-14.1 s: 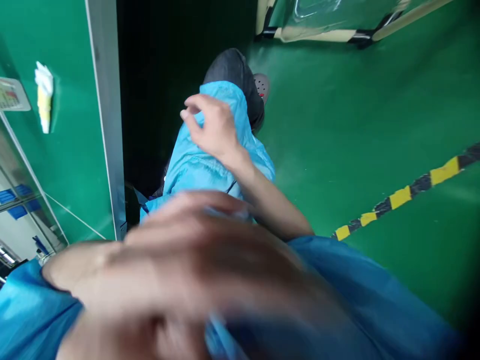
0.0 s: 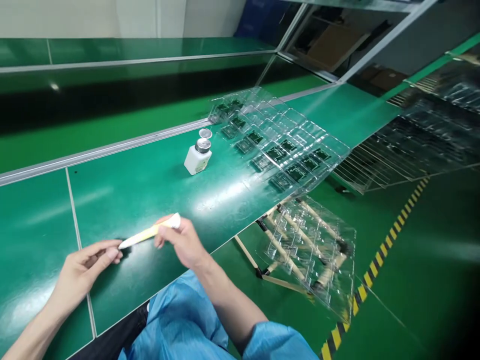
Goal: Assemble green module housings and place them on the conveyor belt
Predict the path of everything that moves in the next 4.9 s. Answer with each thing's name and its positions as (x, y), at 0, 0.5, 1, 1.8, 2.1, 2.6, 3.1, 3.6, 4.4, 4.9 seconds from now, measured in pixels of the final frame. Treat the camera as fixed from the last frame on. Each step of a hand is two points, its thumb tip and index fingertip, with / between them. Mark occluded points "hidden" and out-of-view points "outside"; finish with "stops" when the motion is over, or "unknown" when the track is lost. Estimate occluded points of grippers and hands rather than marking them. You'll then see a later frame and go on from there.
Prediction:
yellow and white toothbrush: (150, 232) (219, 158) (216, 156) (234, 144) (233, 140) (232, 138) (232, 141) (216, 158) (231, 140) (228, 140)
left hand: (118, 249)/(119, 243) (101, 219)/(104, 215) stops
right hand: (159, 222)/(156, 226) (218, 161)/(214, 156) (217, 160)/(209, 159) (236, 134)/(237, 145) (235, 130)/(239, 142) (233, 126)/(239, 141) (234, 128)/(238, 145) (213, 162)/(211, 160) (232, 132)/(233, 141) (228, 137)/(231, 139)

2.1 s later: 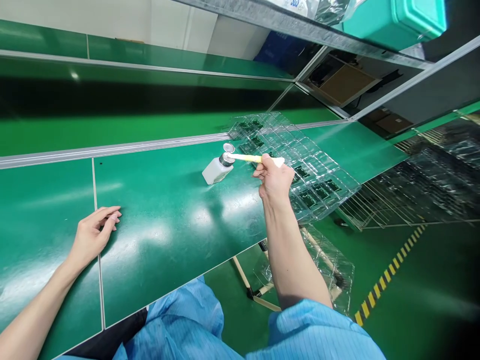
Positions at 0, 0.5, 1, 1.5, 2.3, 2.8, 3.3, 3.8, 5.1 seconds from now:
yellow and white toothbrush: (255, 159) (256, 157) (254, 160) (239, 173) (255, 159) (254, 159) (244, 167) (255, 156) (240, 169)
right hand: (258, 150)/(261, 162) (258, 146)/(262, 161) (258, 148)/(259, 164) (236, 177)/(233, 175) (259, 152)/(256, 160) (255, 157)/(255, 159) (246, 169)/(238, 167) (256, 148)/(259, 159) (241, 170)/(236, 170)

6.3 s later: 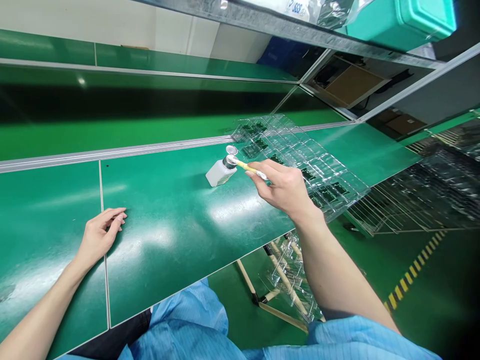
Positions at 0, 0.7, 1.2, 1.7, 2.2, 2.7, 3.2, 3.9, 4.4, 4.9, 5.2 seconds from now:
yellow and white toothbrush: (247, 167) (251, 164) (251, 164) (267, 164) (256, 165) (266, 156) (260, 160) (253, 168) (244, 164) (253, 153) (257, 155)
right hand: (250, 169)/(244, 168) (251, 167)/(247, 165) (251, 167)/(246, 166) (271, 154)/(272, 168) (259, 159)/(263, 167) (270, 150)/(272, 156) (265, 153)/(268, 160) (250, 172)/(249, 168) (246, 171)/(240, 164) (252, 159)/(251, 153) (263, 159)/(262, 156)

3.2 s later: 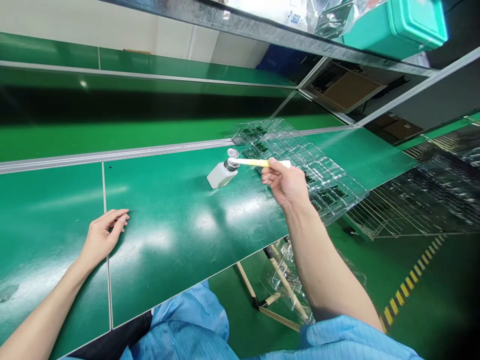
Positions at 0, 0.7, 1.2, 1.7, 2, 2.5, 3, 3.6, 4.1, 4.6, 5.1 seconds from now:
yellow and white toothbrush: (260, 163) (254, 171) (245, 167) (254, 156) (258, 158) (243, 162) (241, 160) (242, 161) (241, 162) (244, 165) (243, 166)
right hand: (266, 156)/(269, 163) (251, 175)/(250, 171) (247, 173)/(241, 167) (254, 162)/(252, 156) (264, 163)/(262, 160) (248, 170)/(250, 162) (246, 163)/(247, 160) (286, 154)/(271, 166) (251, 157)/(248, 165) (276, 161)/(257, 179) (231, 182)/(231, 187)

